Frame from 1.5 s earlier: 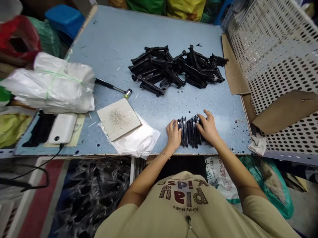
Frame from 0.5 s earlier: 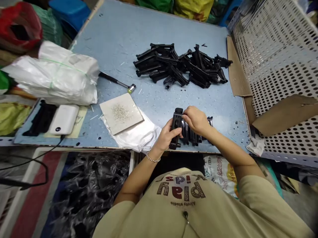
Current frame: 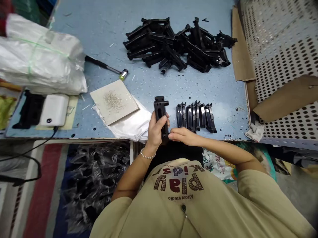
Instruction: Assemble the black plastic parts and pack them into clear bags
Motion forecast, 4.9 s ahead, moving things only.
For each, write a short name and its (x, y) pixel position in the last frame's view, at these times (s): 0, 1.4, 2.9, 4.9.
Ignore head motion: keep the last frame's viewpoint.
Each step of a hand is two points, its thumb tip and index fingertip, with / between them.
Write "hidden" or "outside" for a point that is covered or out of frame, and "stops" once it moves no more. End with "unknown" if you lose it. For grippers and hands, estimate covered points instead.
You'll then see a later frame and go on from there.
left hand: (166, 115)/(165, 115) (145, 125)/(146, 128) (135, 128)/(141, 120) unknown
right hand: (167, 136)/(173, 142) (164, 127)/(160, 126) (164, 127)/(160, 128) (153, 125)/(151, 115)

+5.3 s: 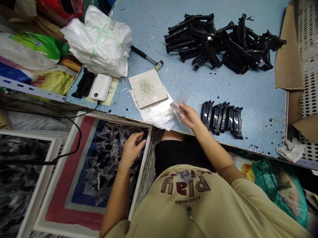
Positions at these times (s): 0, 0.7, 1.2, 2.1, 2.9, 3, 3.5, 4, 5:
black plastic part: (206, 114) (206, 114) (206, 114) (214, 83) (212, 106) (210, 104) (133, 157) hidden hidden
black plastic part: (216, 117) (216, 117) (216, 117) (216, 117) (216, 117) (216, 117) (215, 121) (202, 88) (181, 107)
clear plastic bag: (178, 111) (190, 101) (190, 104) (188, 107) (209, 103) (208, 101) (138, 159) hidden hidden
right hand: (177, 105)/(177, 106) (198, 94)/(193, 93) (203, 100)/(202, 100) (213, 99)/(214, 95) (212, 119)/(205, 120) (207, 120)/(203, 118) (218, 111)/(208, 109) (205, 106)/(208, 99) (184, 115)/(180, 115)

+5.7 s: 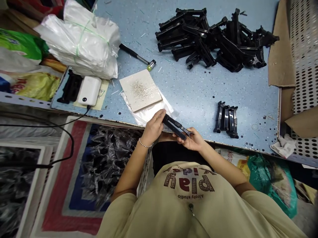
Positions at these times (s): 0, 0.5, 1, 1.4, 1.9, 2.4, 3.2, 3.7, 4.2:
black plastic part: (175, 127) (174, 114) hidden hidden hidden hidden hidden hidden hidden
black plastic part: (222, 118) (222, 118) (222, 118) (222, 118) (222, 118) (222, 118) (201, 128) (198, 131) (197, 122)
clear plastic bag: (166, 112) (173, 113) hidden hidden hidden hidden hidden hidden hidden
clear plastic bag: hidden hidden (169, 122) (168, 121) (175, 113) (181, 114) (188, 116) (190, 113) (195, 112)
left hand: (161, 122)/(168, 110) (175, 134)/(182, 122) unknown
right hand: (184, 130)/(176, 134) (178, 123)/(177, 125) (177, 119)/(175, 116) (178, 114)/(178, 113) (183, 108)/(184, 112) (195, 112)/(195, 114) (206, 130)/(194, 128) (202, 133)/(193, 125) (196, 122)/(198, 108)

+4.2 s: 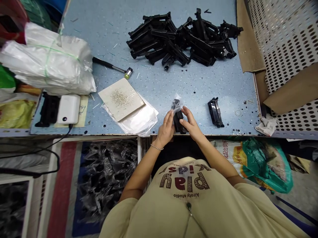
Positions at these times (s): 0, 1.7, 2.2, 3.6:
black plastic part: (216, 112) (191, 106) (186, 109) (168, 110)
left hand: (173, 125)/(174, 113) (131, 144)/(132, 144) (144, 122)/(143, 124) (138, 126)/(142, 115)
right hand: (179, 119)/(180, 105) (192, 117)/(188, 112) (189, 117)/(188, 117) (173, 117)/(168, 119)

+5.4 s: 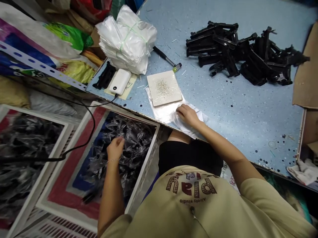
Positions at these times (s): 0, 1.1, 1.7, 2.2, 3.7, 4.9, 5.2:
pile of black plastic parts: (243, 54) (243, 54) (242, 51) (246, 64) (274, 72) stops
black plastic part: hidden hidden hidden hidden (227, 141) (226, 134) (224, 125)
left hand: (141, 125)/(139, 121) (155, 106)/(160, 98) (205, 42)/(200, 30) (211, 62)/(209, 60) (236, 137)/(224, 134) (228, 124)/(223, 128) (228, 123)/(221, 120)
right hand: (178, 112)/(176, 113) (171, 121)/(165, 118) (247, 67)/(255, 57) (250, 82)/(254, 70) (230, 128)/(227, 125) (217, 150)/(222, 153) (221, 144)/(215, 149)

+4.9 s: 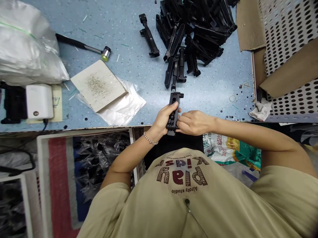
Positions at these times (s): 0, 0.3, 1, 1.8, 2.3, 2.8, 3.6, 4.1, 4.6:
black plastic part: (173, 113) (165, 106) (156, 100) (159, 91) stops
black plastic part: (192, 58) (192, 58) (192, 58) (183, 94) (182, 98) (176, 111) (173, 113) (165, 108) hidden
left hand: (178, 101)/(179, 106) (171, 101)/(169, 100) (153, 93)/(154, 93) (182, 81)/(189, 76) (190, 104)/(180, 85) (185, 101)/(182, 97) (181, 105)/(174, 96) (169, 98)/(164, 95) unknown
right hand: (173, 133)/(183, 132) (174, 126)/(178, 130) (185, 74)/(185, 75) (192, 96)/(188, 103) (192, 90)/(192, 97) (186, 102)/(199, 103) (183, 93)/(187, 108) (174, 108)/(180, 112) (176, 87)/(175, 88)

